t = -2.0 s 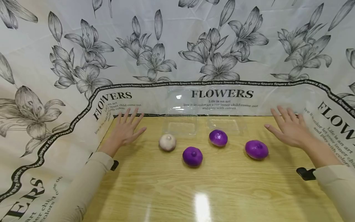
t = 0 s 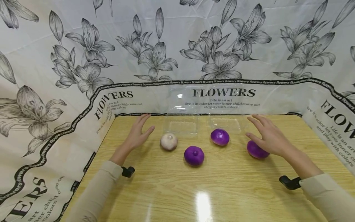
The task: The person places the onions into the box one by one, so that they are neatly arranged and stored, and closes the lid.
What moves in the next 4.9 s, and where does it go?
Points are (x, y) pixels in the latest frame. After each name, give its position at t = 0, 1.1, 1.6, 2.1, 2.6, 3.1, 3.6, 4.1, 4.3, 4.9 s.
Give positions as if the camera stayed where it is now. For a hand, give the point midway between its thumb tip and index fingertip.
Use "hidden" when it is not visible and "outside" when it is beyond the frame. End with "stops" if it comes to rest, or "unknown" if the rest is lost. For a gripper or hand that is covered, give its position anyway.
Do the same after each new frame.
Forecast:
dark purple onion: (194, 156) (194, 156) (194, 156) (194, 156) (194, 156) (193, 157) (194, 155) (195, 143) (195, 136) (189, 127)
left hand: (158, 120) (161, 121) (164, 121) (169, 123) stops
right hand: (251, 125) (225, 136) (215, 143) (204, 150) (199, 154) (199, 155) (200, 153) (201, 140) (200, 134) (193, 124)

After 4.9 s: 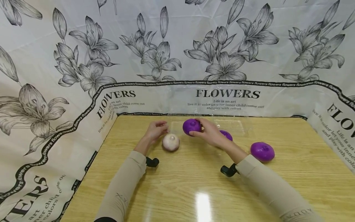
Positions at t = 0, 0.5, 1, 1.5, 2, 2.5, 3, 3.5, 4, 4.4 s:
dark purple onion: (192, 128) (187, 123) (185, 122) (180, 121) (179, 122) (178, 122) stops
right hand: (196, 126) (192, 122) (190, 120) (185, 120) (184, 120) (182, 120) (181, 121) (182, 124) (185, 121) (188, 123)

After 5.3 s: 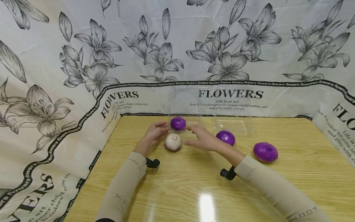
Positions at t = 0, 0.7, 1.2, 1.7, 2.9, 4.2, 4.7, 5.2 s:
white onion: (173, 142) (173, 142) (173, 142) (172, 143) (187, 137) (195, 125) (194, 123) (194, 120)
right hand: (191, 135) (184, 139) (178, 140) (177, 140) (192, 135) (200, 124) (199, 121) (198, 119)

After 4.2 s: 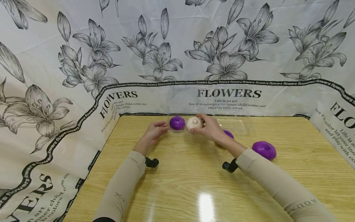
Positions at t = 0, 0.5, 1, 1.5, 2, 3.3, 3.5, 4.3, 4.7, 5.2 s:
right hand: (199, 123) (198, 120) (197, 119) (196, 119) (195, 122) (196, 119) (198, 112) (204, 97) stops

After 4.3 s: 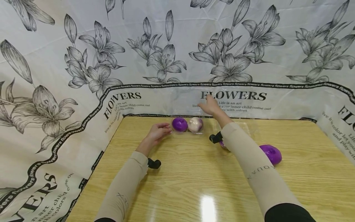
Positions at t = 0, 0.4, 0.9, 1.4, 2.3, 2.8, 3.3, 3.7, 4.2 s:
right hand: (208, 99) (208, 99) (208, 101) (208, 106) (207, 118) (206, 122) (206, 123) stops

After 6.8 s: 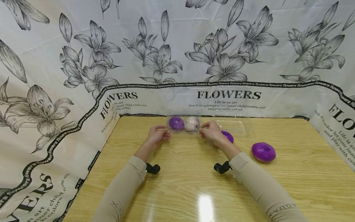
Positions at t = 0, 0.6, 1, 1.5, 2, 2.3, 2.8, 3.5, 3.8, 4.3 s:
left hand: (172, 128) (172, 128) (172, 128) (170, 127) (171, 128) (176, 128) (192, 127) (212, 126) (217, 126) (218, 126)
right hand: (206, 128) (206, 129) (206, 129) (207, 130) (210, 132) (215, 135) (231, 136) (260, 136) (268, 142) (269, 148)

